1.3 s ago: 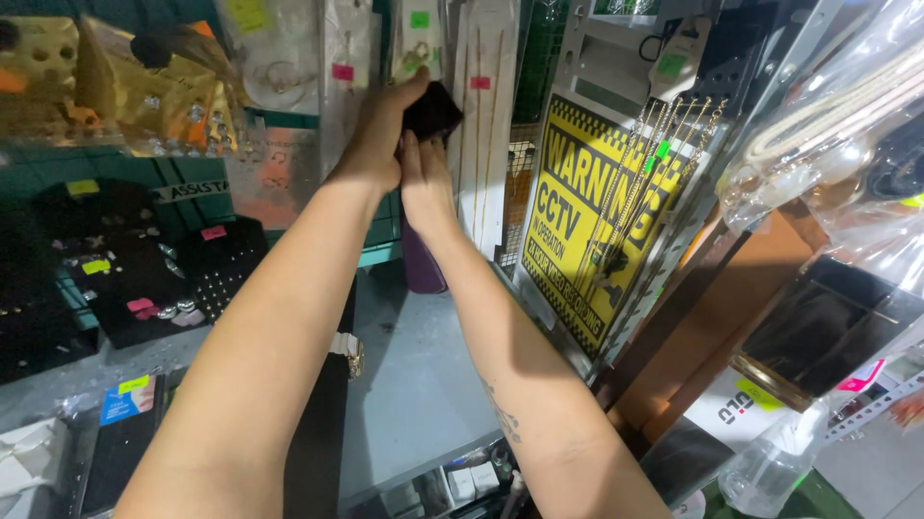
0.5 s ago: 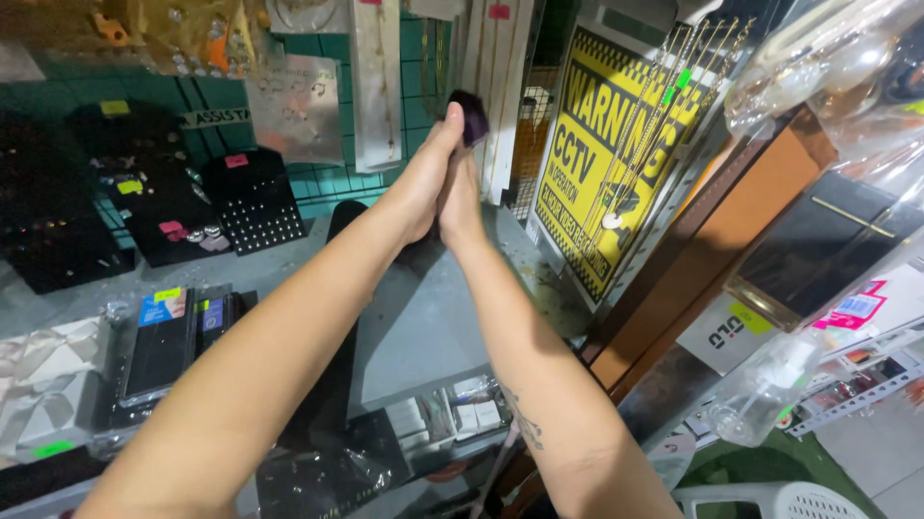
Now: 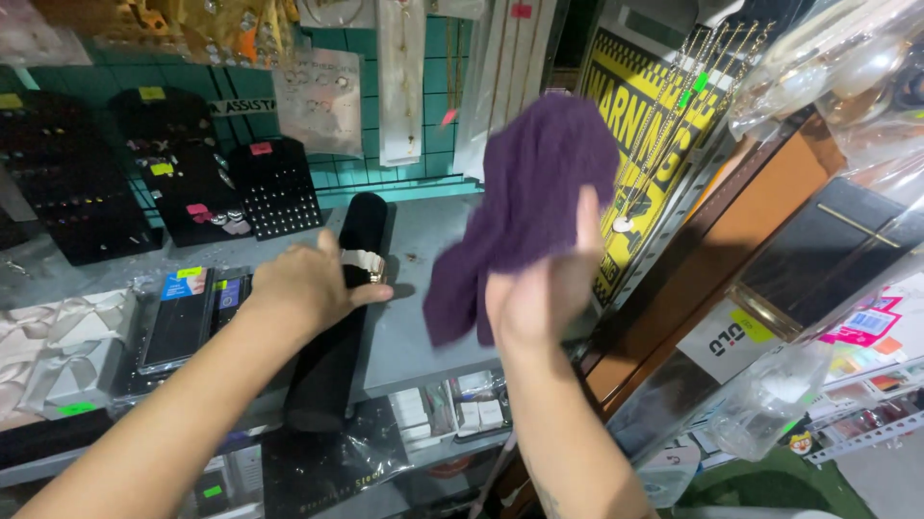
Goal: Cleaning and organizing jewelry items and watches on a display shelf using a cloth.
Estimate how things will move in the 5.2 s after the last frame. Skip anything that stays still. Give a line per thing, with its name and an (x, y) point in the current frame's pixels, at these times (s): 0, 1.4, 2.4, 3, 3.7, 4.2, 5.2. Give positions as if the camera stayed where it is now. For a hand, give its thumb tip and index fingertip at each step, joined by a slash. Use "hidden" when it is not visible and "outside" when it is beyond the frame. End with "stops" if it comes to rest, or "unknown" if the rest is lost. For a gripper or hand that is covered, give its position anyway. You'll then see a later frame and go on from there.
purple cloth: (527, 202) (509, 441) (534, 442) (527, 444) (406, 163) (375, 1) (384, 96)
black display roll with gold watch: (341, 303) (470, 155) (542, 121) (534, 118) (524, 113) stops
white bracelet card with pink tag: (401, 65) (401, 65) (401, 65) (401, 65) (356, 14) hidden hidden
left hand: (389, 288)/(326, 243) (494, 195)/(458, 139) (542, 201)/(507, 155) (538, 202)/(504, 156) (358, 94)/(337, 60) (357, 101)/(349, 56) outside
right hand: (573, 230)/(571, 188) (548, 443)/(518, 413) (572, 446)/(554, 418) (572, 446)/(554, 418) (379, 136)/(377, 117) (353, 25)/outside (386, 59)/(375, 25)

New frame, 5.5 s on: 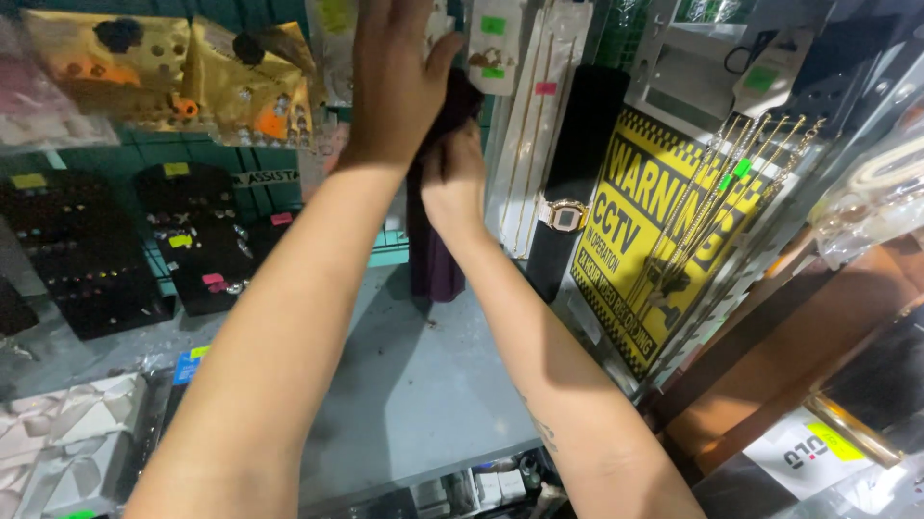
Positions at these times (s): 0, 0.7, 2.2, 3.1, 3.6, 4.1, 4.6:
purple cloth: (436, 195) (412, 115) (440, 176) (460, 329) (474, 382) stops
white bracelet card with pink tag: hidden hidden (369, 162) (431, 247) (464, 272) (480, 275) (481, 274)
right hand: (437, 151)/(436, 130) (394, 122)/(399, 96) (452, 139)/(475, 93) (468, 275)/(466, 230) (477, 373)/(496, 310) (486, 367)/(504, 313) (486, 347)/(498, 297)

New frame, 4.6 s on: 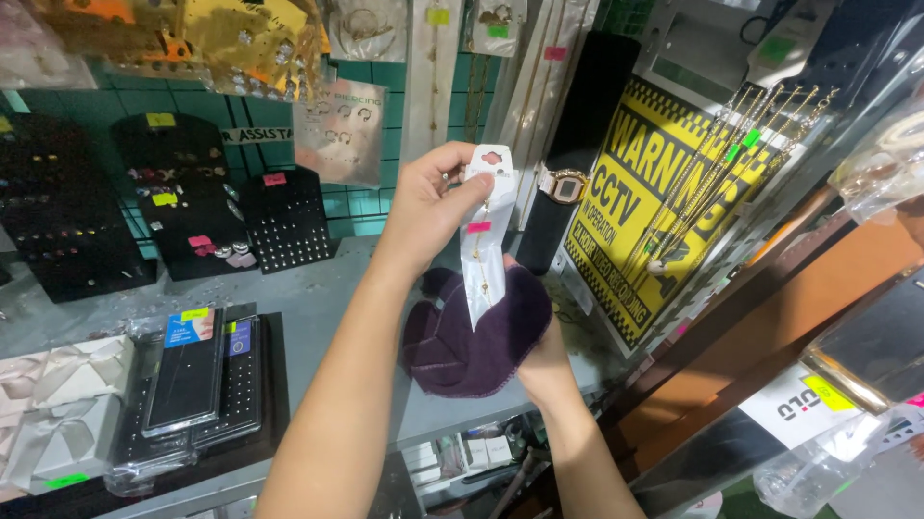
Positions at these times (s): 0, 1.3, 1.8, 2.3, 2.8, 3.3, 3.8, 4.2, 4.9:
purple cloth: (474, 339) (480, 321) stops
white bracelet card with pink tag: (484, 235) (394, 183) (400, 191) (404, 196) (450, 79) (467, 71) (459, 70) (434, 49) (434, 49)
small black hook cap: hidden hidden hidden hidden (544, 237) (520, 286) (524, 285) (539, 28) hidden
left hand: (492, 181)/(497, 165) (318, 106)/(314, 95) (332, 114)/(323, 99) (352, 117)/(353, 101) outside outside outside (444, 14)/outside (410, 170)/(383, 136)

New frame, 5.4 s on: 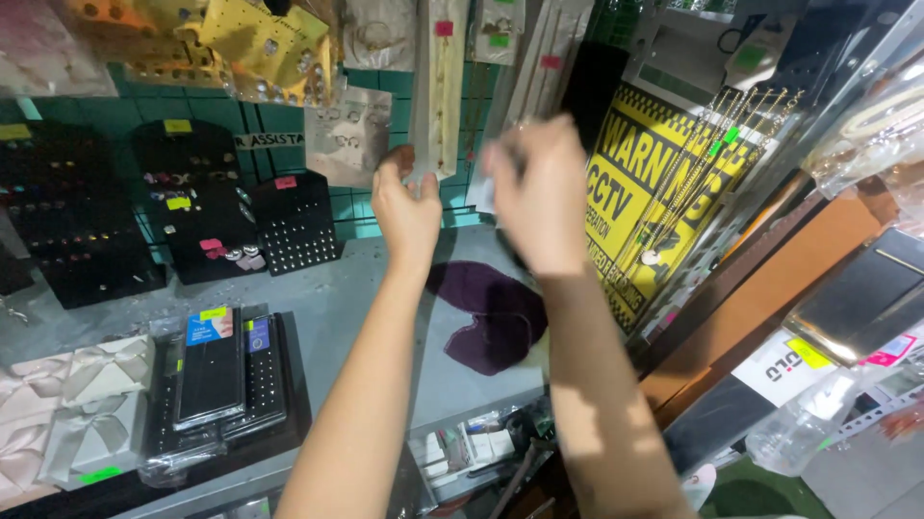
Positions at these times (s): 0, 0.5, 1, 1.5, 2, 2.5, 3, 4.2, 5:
purple cloth: (491, 314) (484, 257) (420, 101) (445, 209) (445, 219) (435, 193) (421, 119) (418, 217) (430, 207)
white bracelet card with pink tag: (443, 75) (442, 85) (429, 94) (441, 96) (457, 79) (457, 79) (457, 79) (457, 79) (465, 73)
second white bracelet card with pink tag: hidden hidden hidden hidden hidden hidden (406, 188) (417, 106) (426, 88)
left hand: (427, 177)/(409, 150) (430, 169)/(421, 138) (419, 169)/(419, 148) (416, 153)/(419, 142) (434, 168)/(432, 148) (427, 165)/(407, 147) (429, 155)/(410, 121) (315, 139)/(368, 111) (435, 171)/(445, 157)
right hand: (490, 157)/(501, 156) (486, 217)/(496, 203) (436, 87)/(444, 63) (463, 192)/(467, 174) (441, 174)/(447, 150) (433, 137)/(436, 104) (439, 71)/(444, 34) (420, 188)/(423, 171) (420, 149)/(418, 142)

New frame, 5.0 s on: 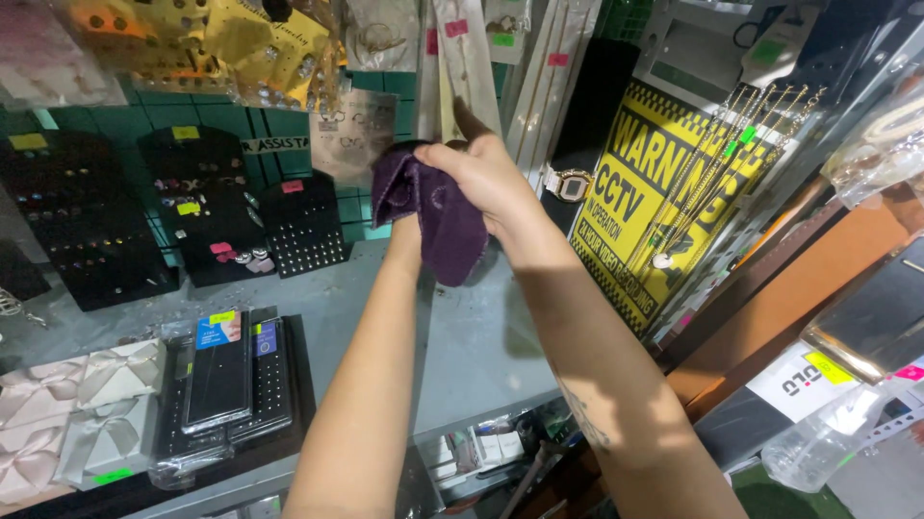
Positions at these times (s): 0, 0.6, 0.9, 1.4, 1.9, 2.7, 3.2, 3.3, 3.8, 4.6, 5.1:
purple cloth: (433, 209) (449, 166) (444, 80) (417, 162) (427, 259) (464, 226) (430, 97) (427, 99) (419, 218) (480, 210) (415, 90)
second white bracelet card with pink tag: (430, 87) (418, 68) (403, 133) (411, 83) (428, 100) (443, 99) hidden hidden hidden hidden hidden
white bracelet packets with green tags: hidden hidden hidden hidden hidden (411, 126) (410, 154) (411, 153) (418, 101) (411, 110) (399, 141)
left hand: (440, 171)/(450, 157) (395, 152)/(381, 131) (403, 162)/(377, 96) (387, 149)/(403, 124) (394, 134)/(416, 118) (432, 165)/(404, 122) (418, 165)/(416, 132) (416, 160)/(420, 137) (369, 124)/(410, 127) (430, 155)/(409, 125) (425, 157)/(406, 119)
right hand: (423, 150)/(421, 142) (458, 112)/(447, 106) (472, 23)/(475, 4) (421, 129)/(426, 106) (420, 224)/(421, 209) (462, 177)/(465, 164) (449, 49)/(446, 17) (444, 48)/(441, 21) (418, 196)/(418, 185) (485, 149)/(488, 139) (446, 35)/outside

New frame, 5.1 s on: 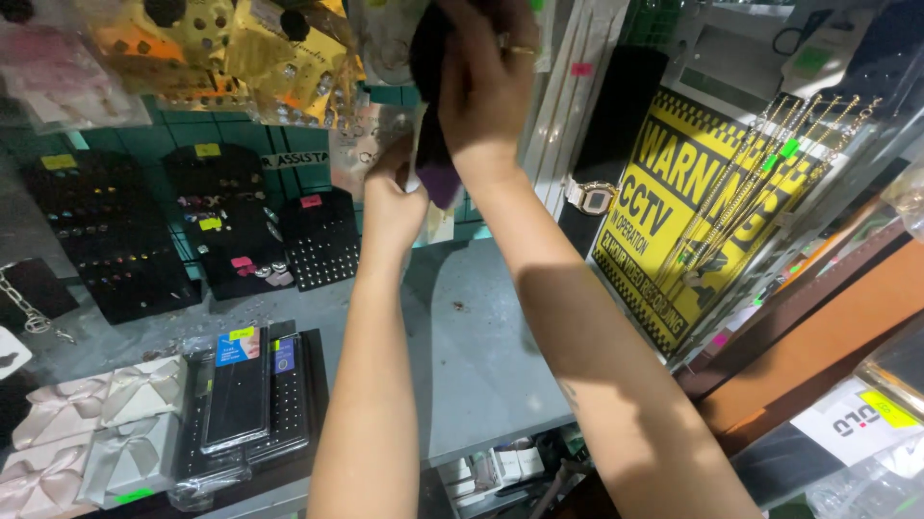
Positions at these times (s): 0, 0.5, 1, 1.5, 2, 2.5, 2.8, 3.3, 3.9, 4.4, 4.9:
purple cloth: (436, 101) (433, 186) (456, 326) (461, 275) (474, 238) (441, 103) (414, 135) (427, 213) (522, 321) (418, 228) (359, 176)
white bracelet card with pink tag: (498, 94) (498, 94) (498, 94) (498, 94) (508, 82) (476, 96) (461, 103) stops
white bracelet packets with green tags: (419, 151) (431, 112) (457, 139) (462, 126) (440, 102) (404, 159) (417, 94) (439, 112) (422, 132) hidden hidden
pale pink earring packet: (365, 147) (365, 147) (365, 147) (365, 147) (365, 147) (365, 147) (365, 147) (365, 147) (379, 152) (372, 144) (350, 137)
left hand: (445, 167)/(426, 129) (384, 137)/(419, 132) (446, 166)/(445, 135) (435, 186)/(442, 192) (427, 169)/(412, 163) (409, 181)/(398, 137) (390, 162)/(411, 152) (365, 140)/(435, 144) (365, 153)/(394, 150) (356, 185)/(350, 162) (311, 172)/(319, 159)
right hand: (470, 44)/(468, 2) (444, 186)/(429, 157) (442, 280)/(427, 271) (450, 229)/(428, 200) (473, 195)/(472, 146) (468, 54)/(474, 32) (423, 128)/(424, 82) (440, 227)/(418, 191) (494, 296)/(500, 255) (440, 194)/(426, 180) (376, 185)/(363, 168)

